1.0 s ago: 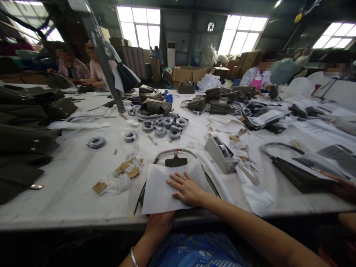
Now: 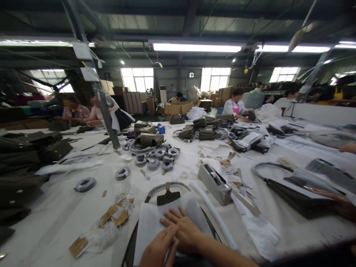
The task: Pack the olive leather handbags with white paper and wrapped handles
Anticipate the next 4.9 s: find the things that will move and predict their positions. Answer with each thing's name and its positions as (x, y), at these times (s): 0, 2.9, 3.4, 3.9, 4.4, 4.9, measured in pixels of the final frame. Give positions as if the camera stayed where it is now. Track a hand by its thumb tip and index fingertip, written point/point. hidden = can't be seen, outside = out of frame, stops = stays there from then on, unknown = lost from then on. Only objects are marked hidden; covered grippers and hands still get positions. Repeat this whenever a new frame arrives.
thin white paper sheet: (167, 226) hidden (159, 226) (174, 229) (170, 232) (170, 232)
right hand: (165, 243)/(160, 221) (165, 233)/(171, 229) (179, 245)/(172, 233) outside (175, 250)/(169, 228) (180, 245)/(172, 239)

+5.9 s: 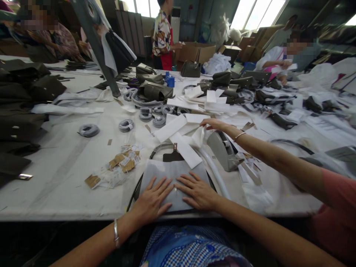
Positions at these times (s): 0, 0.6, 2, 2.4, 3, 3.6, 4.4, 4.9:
olive leather handbag: (175, 185) (175, 185) (175, 185) (175, 185) (176, 178) (177, 182) stops

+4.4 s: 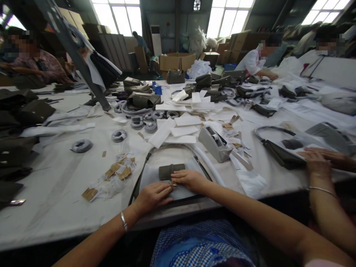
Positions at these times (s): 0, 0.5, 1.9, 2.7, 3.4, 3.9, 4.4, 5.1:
rectangular white foam pad: (162, 133) (162, 133) (162, 133) (162, 133) (162, 133) (162, 133) (172, 177) (170, 186)
right hand: (178, 184)/(170, 181) (179, 187)/(169, 183) (179, 187)/(170, 182) (175, 187)/(172, 185) (170, 169)/(172, 166) (165, 133)/(158, 132) (177, 178)/(166, 168) (179, 196)/(170, 186)

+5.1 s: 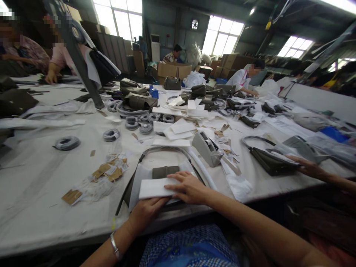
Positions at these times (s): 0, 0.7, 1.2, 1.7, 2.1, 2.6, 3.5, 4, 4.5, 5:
rectangular white foam pad: (164, 188) (165, 188) (167, 189) (164, 184) (166, 181) (166, 180) (166, 195) (182, 185) (160, 187) (162, 181)
long white foam tube: (205, 169) (205, 169) (206, 164) (213, 199) (207, 258) hidden hidden hidden hidden hidden
left hand: (159, 202)/(169, 197) (170, 201)/(171, 184) (170, 199)/(173, 183) (171, 197)/(174, 182) (171, 197)/(174, 181) (176, 206)/(174, 181) (163, 201)/(176, 187) unknown
right hand: (173, 198)/(165, 187) (173, 198)/(165, 189) (207, 178)/(208, 171) (230, 217)/(222, 204) (212, 238)/(205, 228) (183, 203)/(180, 198) (195, 197)/(185, 190) unknown

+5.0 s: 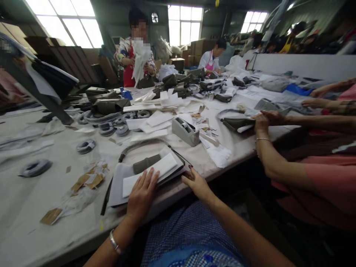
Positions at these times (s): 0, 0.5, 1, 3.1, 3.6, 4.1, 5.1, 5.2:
olive leather handbag: (148, 177) (143, 178) (143, 177) (142, 178) (146, 177) (144, 185) (138, 179) (138, 179)
rectangular white foam pad: (150, 174) (145, 172) (145, 171) (146, 175) (155, 174) (156, 182) (147, 175) (147, 177)
small white tissue strip: hidden hidden hidden hidden hidden hidden (169, 170) (170, 178)
left hand: (153, 187)/(158, 173) (153, 187)/(153, 173) (152, 185)/(152, 171) (148, 185)/(148, 172) (149, 185)/(156, 173) (146, 199)/(156, 184) (142, 188)/(150, 175) (142, 188)/(150, 174)
right hand: (182, 176)/(183, 166) (172, 171)/(175, 164) (197, 167)/(192, 161) unknown

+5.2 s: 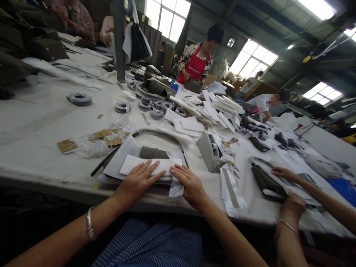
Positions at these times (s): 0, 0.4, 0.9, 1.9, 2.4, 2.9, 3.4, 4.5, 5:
small white tissue strip: (176, 187) (172, 195) (175, 195) (171, 199) (171, 199) (168, 199) (166, 201) (170, 206) (172, 139)
left hand: (150, 177)/(165, 171) (157, 186)/(166, 173) (170, 191)/(178, 175) (169, 188)/(175, 173) (165, 189)/(176, 173) (167, 189)/(178, 174) (169, 189)/(177, 174) (167, 189)/(177, 174) (166, 189)/(177, 173)
right hand: (184, 182)/(170, 170) (182, 189)/(169, 174) (181, 197)/(172, 177) (168, 156)/(169, 159) (195, 186)/(191, 179) (174, 200)/(172, 197) (169, 204)/(170, 196) (177, 223)/(175, 217) (177, 145)/(177, 139)

